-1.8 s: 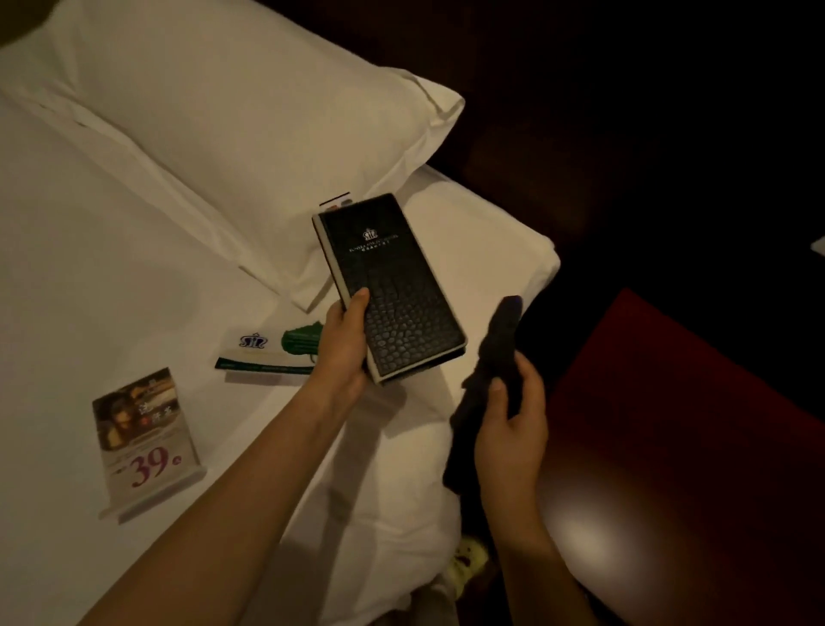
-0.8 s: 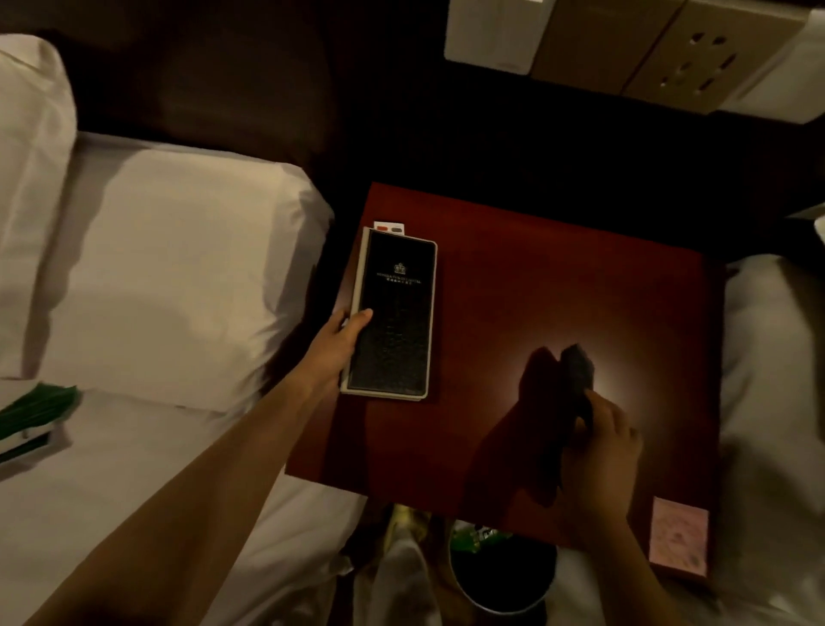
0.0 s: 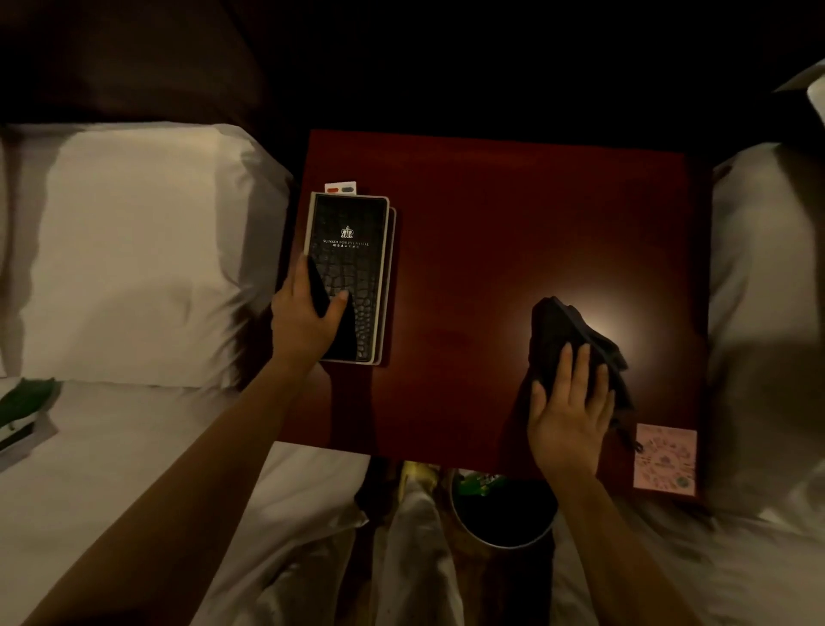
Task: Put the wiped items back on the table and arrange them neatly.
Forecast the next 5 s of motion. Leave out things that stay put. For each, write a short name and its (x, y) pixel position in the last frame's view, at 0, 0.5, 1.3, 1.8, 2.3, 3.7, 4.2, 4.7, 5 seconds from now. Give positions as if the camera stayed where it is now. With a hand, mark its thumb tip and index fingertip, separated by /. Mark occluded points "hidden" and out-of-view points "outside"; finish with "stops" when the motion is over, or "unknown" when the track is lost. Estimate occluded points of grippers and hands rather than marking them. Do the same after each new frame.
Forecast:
dark rag: (574, 355) (558, 376) stops
white sign with green leaf: (19, 416) (19, 416) (25, 424) (68, 412) (103, 348) (384, 138) (374, 133) stops
left hand: (342, 291)/(312, 254) (315, 331)/(266, 287) outside outside outside (335, 147)/(319, 114) (303, 147)/(281, 113) (137, 275)/(115, 251) outside
right hand: (537, 385)/(569, 350) (452, 364)/(476, 315) outside/(22, 394) (25, 399)/(56, 398) (96, 343)/(107, 337) (411, 163)/(441, 116) (411, 151)/(448, 100) (170, 262)/(179, 223) (45, 377)/(71, 342)

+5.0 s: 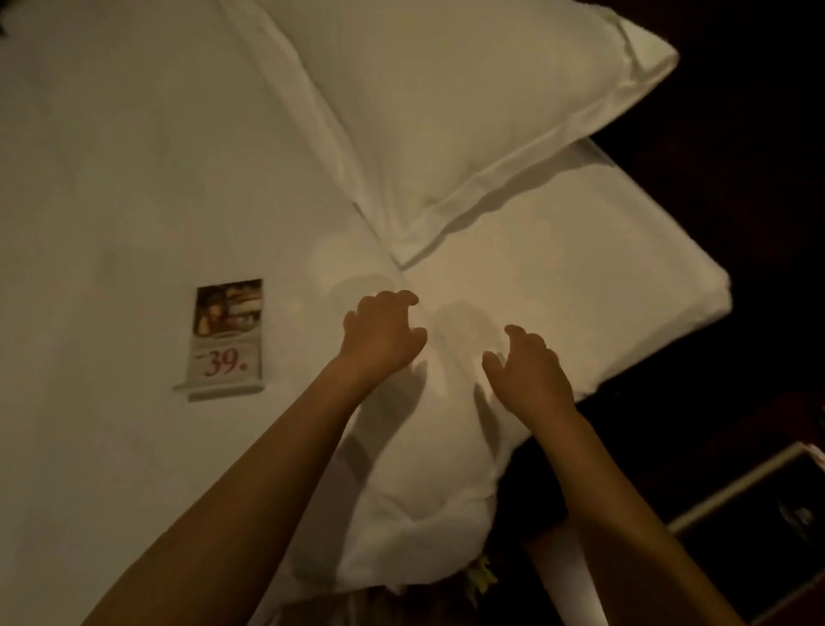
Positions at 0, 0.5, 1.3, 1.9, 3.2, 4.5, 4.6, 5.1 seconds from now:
acrylic brochure stand marked 39: (226, 337) (232, 335) (385, 315) outside outside outside stops
left hand: (423, 325)/(413, 293) (205, 331)/(185, 309) (358, 324)/(358, 312) outside outside outside outside outside
right hand: (486, 349)/(505, 330) (248, 334)/(265, 332) (381, 351)/(384, 339) outside outside outside outside outside

